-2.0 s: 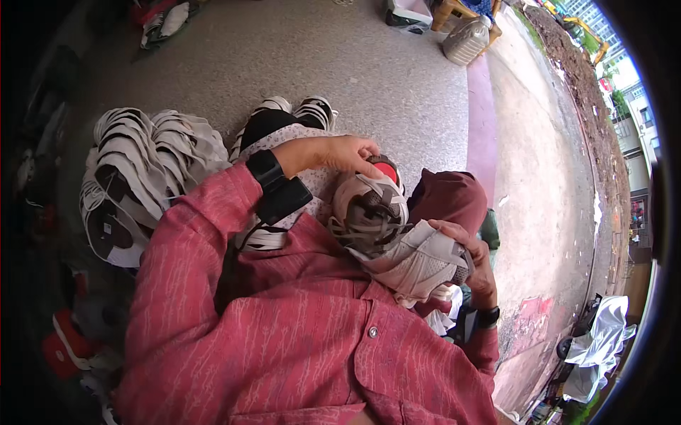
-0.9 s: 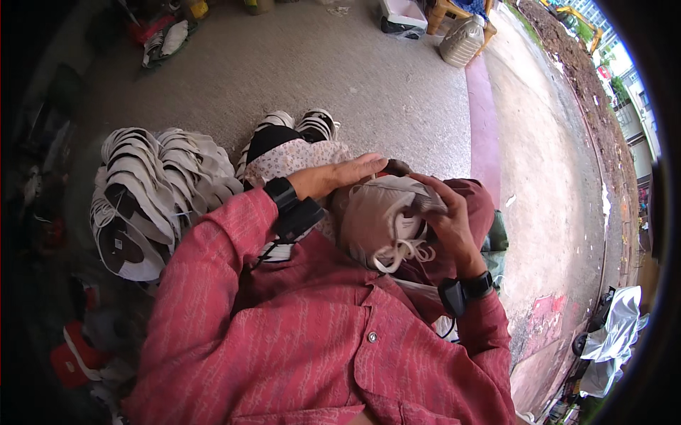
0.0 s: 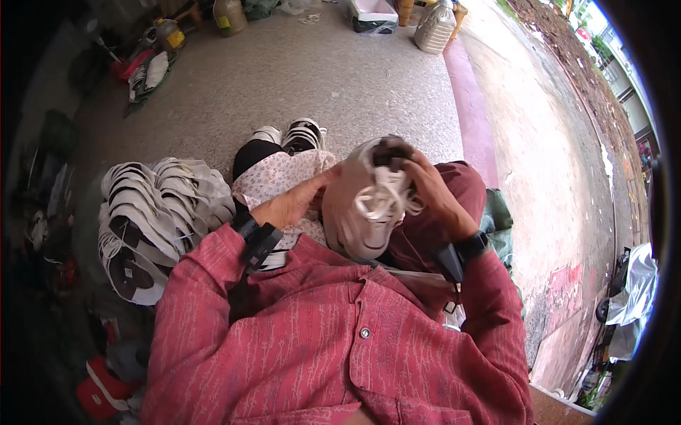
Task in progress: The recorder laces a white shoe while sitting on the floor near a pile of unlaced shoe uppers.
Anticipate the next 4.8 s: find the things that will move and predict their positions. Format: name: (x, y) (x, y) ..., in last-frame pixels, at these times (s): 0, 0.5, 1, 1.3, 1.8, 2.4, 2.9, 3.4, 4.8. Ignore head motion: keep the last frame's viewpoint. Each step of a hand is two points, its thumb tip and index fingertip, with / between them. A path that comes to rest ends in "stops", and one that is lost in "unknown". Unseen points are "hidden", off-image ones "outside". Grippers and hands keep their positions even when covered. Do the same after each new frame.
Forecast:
stack of laced white shoe uppers: (367, 200) (426, 173) (216, 141) (256, 177) (282, 153) (283, 164) hidden hidden hidden
stack of white shoe uppers with brown lining: hidden hidden hidden hidden hidden hidden (467, 305) (467, 303) (565, 193)
left hand: (335, 166)/(347, 190) (414, 224)/(409, 158) (214, 149)/(216, 136) (257, 169)/(254, 171) (294, 160)/(287, 162) (296, 189)/(297, 188) (299, 235)/(303, 235) (242, 254)/(248, 252) (438, 237)/(446, 153)
right hand: (402, 164)/(394, 150) (484, 168)/(468, 135) (451, 162)/(449, 155) (451, 161)/(449, 163) (450, 164)/(446, 167) (451, 171)/(451, 162) (492, 320)/(494, 317) (451, 303)/(470, 292) (536, 224)/(566, 202)

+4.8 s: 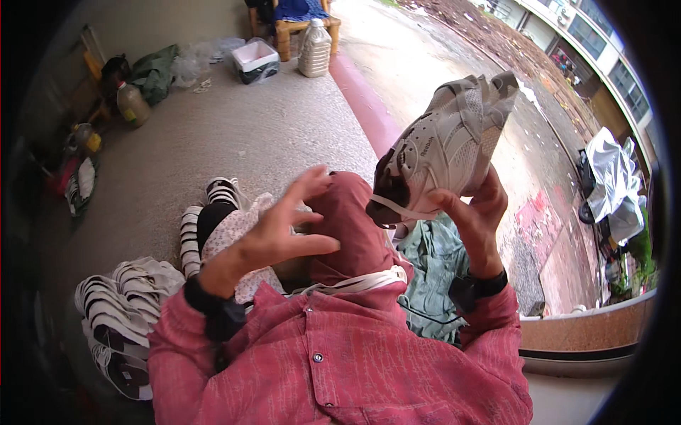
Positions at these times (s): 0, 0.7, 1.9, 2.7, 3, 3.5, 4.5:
stack of white shoe uppers with brown lining: (442, 149) (465, 125) (286, 225) (277, 231) (280, 235) (286, 242) (283, 242)
left hand: (335, 247)/(321, 171) (342, 328)/(348, 320) (277, 227)/(249, 216) (274, 190)/(270, 173) (264, 192)/(256, 183) (285, 201)/(278, 184) (272, 188)/(268, 184)
right hand: (431, 191)/(458, 154) (480, 126)/(489, 113) (267, 170)/(271, 172) (285, 178)/(270, 170) (270, 179)/(259, 170) (291, 190)/(273, 176) (299, 192)/(290, 176)

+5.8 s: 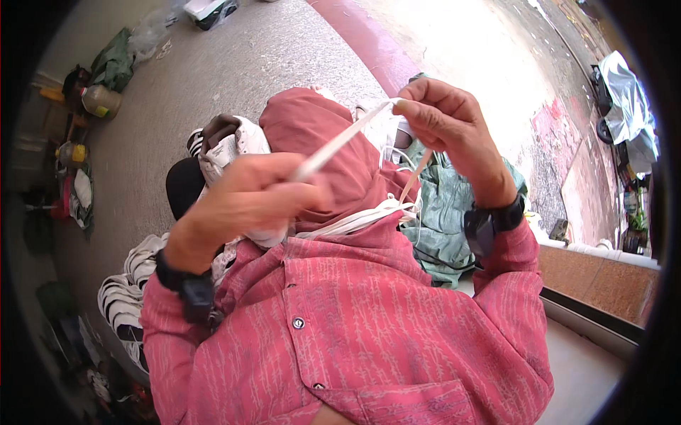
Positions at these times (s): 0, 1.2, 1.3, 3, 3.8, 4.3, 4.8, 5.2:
flat white shoelace: (356, 127) (266, 231) (265, 231) (205, 116) (226, 254) (273, 249) (217, 156) (254, 224)
left hand: (308, 189)/(322, 190) (76, 279)/(76, 269) (76, 279)/(76, 269) (185, 120)/(211, 115) (92, 231)/(99, 230) (237, 257)/(231, 236) (101, 272)/(112, 277) (97, 320)/(99, 321)
right hand: (404, 107)/(396, 111) (428, 167)/(427, 169) (415, 167)/(414, 168) (225, 92)/(205, 65) (424, 138)/(446, 145) (493, 67)/(453, 46) (528, 68)/(519, 51) (506, 116)/(503, 115)

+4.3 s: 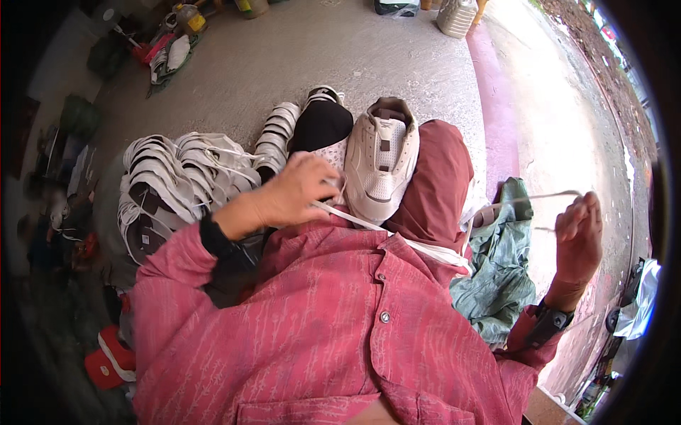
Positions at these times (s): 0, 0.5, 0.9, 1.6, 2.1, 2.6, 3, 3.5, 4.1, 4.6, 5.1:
flat white shoelace: (388, 232) (404, 132) (353, 199) (365, 235) (365, 238) (367, 238) (366, 239) (366, 239) (363, 239) (371, 242) (351, 229)
left hand: (324, 214)/(335, 194) (186, 122)/(194, 136) (121, 159)/(124, 162) (337, 141)/(343, 138) (377, 173)/(379, 167) (379, 174)/(380, 168) (378, 174)/(379, 169) (379, 174)/(379, 169) (375, 179)/(375, 166) (369, 174)/(368, 168) (288, 137)/(284, 139)
right hand: (593, 218)/(582, 192) (599, 230)/(600, 214) (556, 255)/(555, 252) (480, 172)/(478, 166) (402, 178)/(402, 172) (401, 180)/(399, 173) (403, 180)/(403, 174) (400, 183)/(398, 177) (398, 182)/(397, 174) (388, 177)/(389, 173) (391, 181)/(394, 174)

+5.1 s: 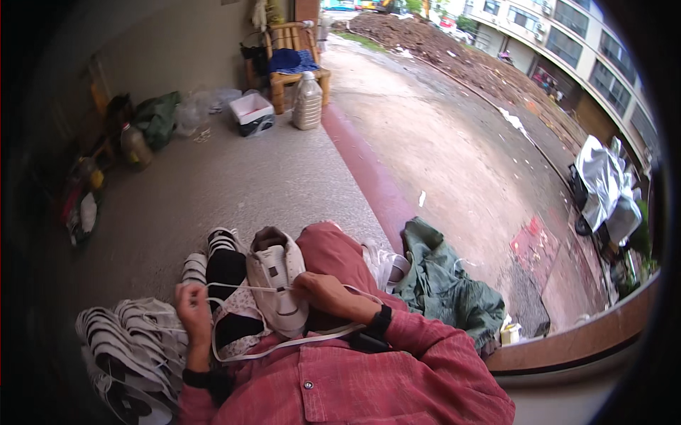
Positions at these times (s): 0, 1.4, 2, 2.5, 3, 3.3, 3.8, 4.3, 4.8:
flat white shoelace: (285, 342) (273, 292) (276, 291) (288, 288) (288, 288) (288, 288) (249, 319) (257, 307) (263, 306)
left hand: (203, 290)/(201, 293) (65, 346)/(62, 335) (55, 326)/(47, 309) (265, 289)/(264, 289) (269, 293)/(265, 295) (271, 290)/(268, 292) (266, 291)/(267, 271) (267, 294)/(265, 280) (270, 289)/(263, 283)
right hand: (297, 291)/(297, 285) (489, 250)/(477, 246) (473, 254)/(469, 249) (311, 282)/(311, 282) (307, 284)/(311, 284) (303, 283)/(309, 284) (285, 287)/(280, 279) (278, 289)/(275, 286) (281, 283)/(281, 284)

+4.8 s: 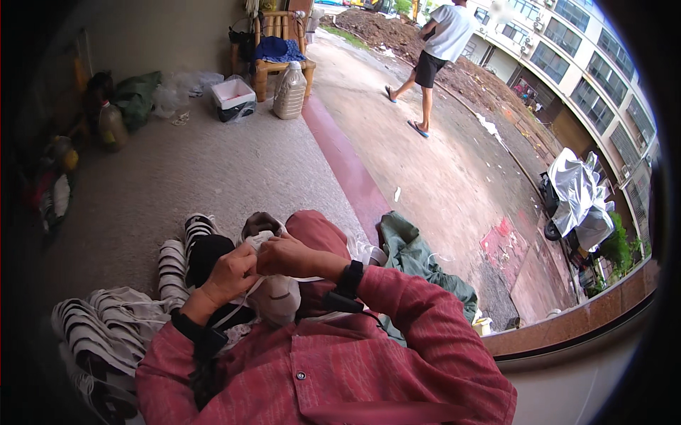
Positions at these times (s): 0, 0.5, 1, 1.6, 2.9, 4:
flat white shoelace: (250, 294) (254, 292) (291, 270) (292, 273) (273, 267) (282, 274)
left hand: (258, 275)/(251, 269) (257, 280)/(251, 274) (274, 270)/(267, 265) (280, 264)/(277, 259) (257, 249)/(267, 247) (270, 254)/(275, 251)
right hand: (268, 270)/(268, 271) (264, 272)/(262, 269) (286, 253)/(284, 240) (289, 274)/(281, 260) (282, 266)/(275, 266) (268, 252)/(267, 249)

